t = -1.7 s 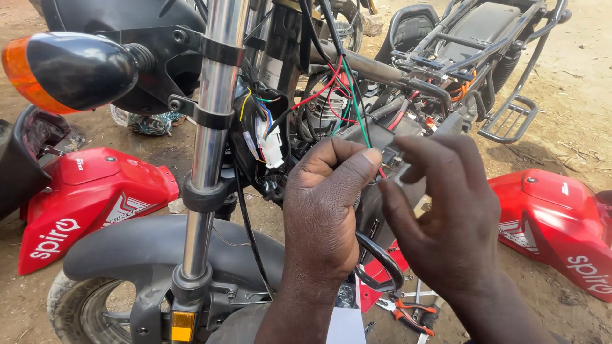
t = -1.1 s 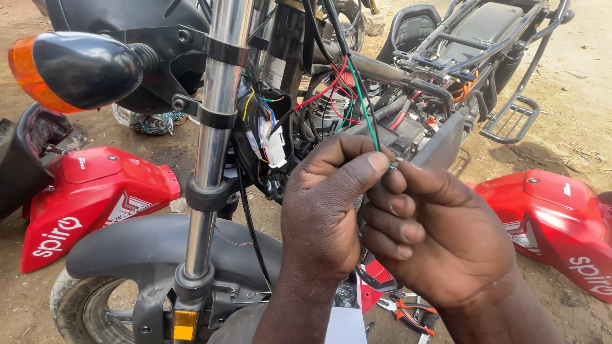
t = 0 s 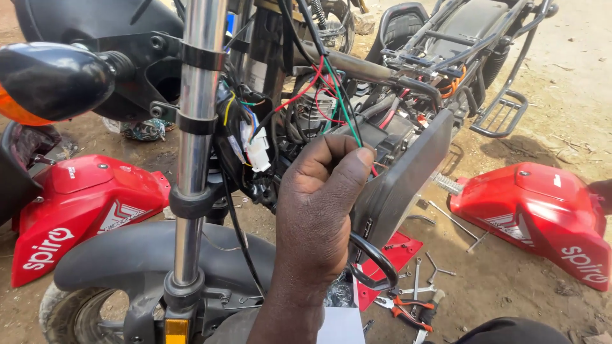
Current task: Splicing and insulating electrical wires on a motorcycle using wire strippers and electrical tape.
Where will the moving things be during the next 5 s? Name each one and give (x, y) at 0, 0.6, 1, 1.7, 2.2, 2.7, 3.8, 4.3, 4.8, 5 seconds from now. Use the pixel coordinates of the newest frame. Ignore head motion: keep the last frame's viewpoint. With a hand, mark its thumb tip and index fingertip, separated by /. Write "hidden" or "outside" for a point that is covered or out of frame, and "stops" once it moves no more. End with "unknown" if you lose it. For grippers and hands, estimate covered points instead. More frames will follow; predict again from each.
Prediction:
green and black wires: (344, 111) (340, 107) (339, 113) (335, 111) (331, 108) (333, 112) (332, 111) (337, 106) (327, 103) (321, 106)
left hand: (363, 153)/(362, 162) (357, 154)/(355, 172) (361, 162)/(360, 165) (359, 155)/(350, 163) (355, 148)/(352, 167) (354, 153)/(368, 156) (354, 153)/(367, 163) (354, 152)/(356, 171) (337, 164)/(337, 183) (329, 193)/(324, 212)
right hand: (503, 165)/(493, 168) (382, 166)/(390, 154) (384, 165)/(378, 179) (373, 168)/(374, 157) (371, 176)/(368, 192) (377, 165)/(381, 186) (373, 173)/(365, 188) (373, 173)/(364, 190) (337, 149)/(329, 146) (330, 150)/(340, 168)

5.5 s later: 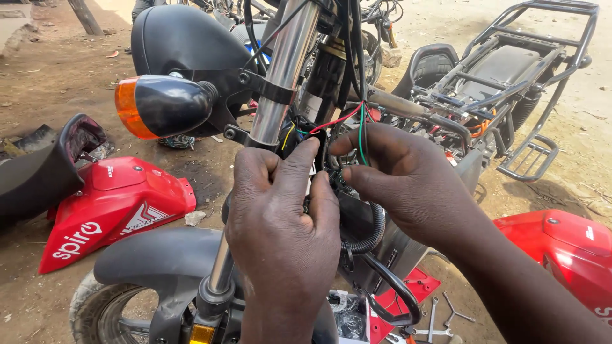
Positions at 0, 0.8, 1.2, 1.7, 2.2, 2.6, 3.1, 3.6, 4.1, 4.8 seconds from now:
green and black wires: (361, 140) (350, 108) (356, 129) (317, 117) (332, 124) stops
left hand: (317, 172)/(317, 142) (304, 120)/(306, 133) (308, 142)/(310, 113) (314, 135)/(315, 108) (292, 137)/(308, 135) (293, 145)/(306, 139) (292, 129)/(303, 129) (299, 127)/(308, 126) (308, 127)/(309, 124) (289, 132)/(303, 135)
right hand: (342, 171)/(331, 154) (323, 122)/(323, 129) (362, 156)/(366, 148) (318, 132)/(311, 123) (326, 130)/(326, 108) (314, 117)/(317, 118) (330, 121)/(333, 126) (317, 128)/(314, 131) stops

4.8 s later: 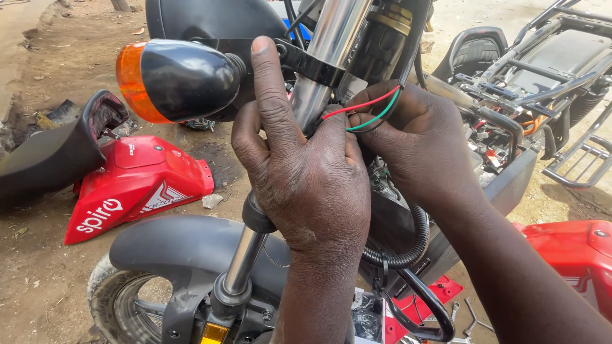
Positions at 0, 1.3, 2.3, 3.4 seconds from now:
left hand: (319, 120)/(336, 126) (333, 98)/(340, 115) (331, 93)/(343, 108) (334, 91)/(319, 70)
right hand: (349, 117)/(350, 115) (365, 120)/(353, 91) (360, 109)/(368, 117) (363, 109)/(366, 125)

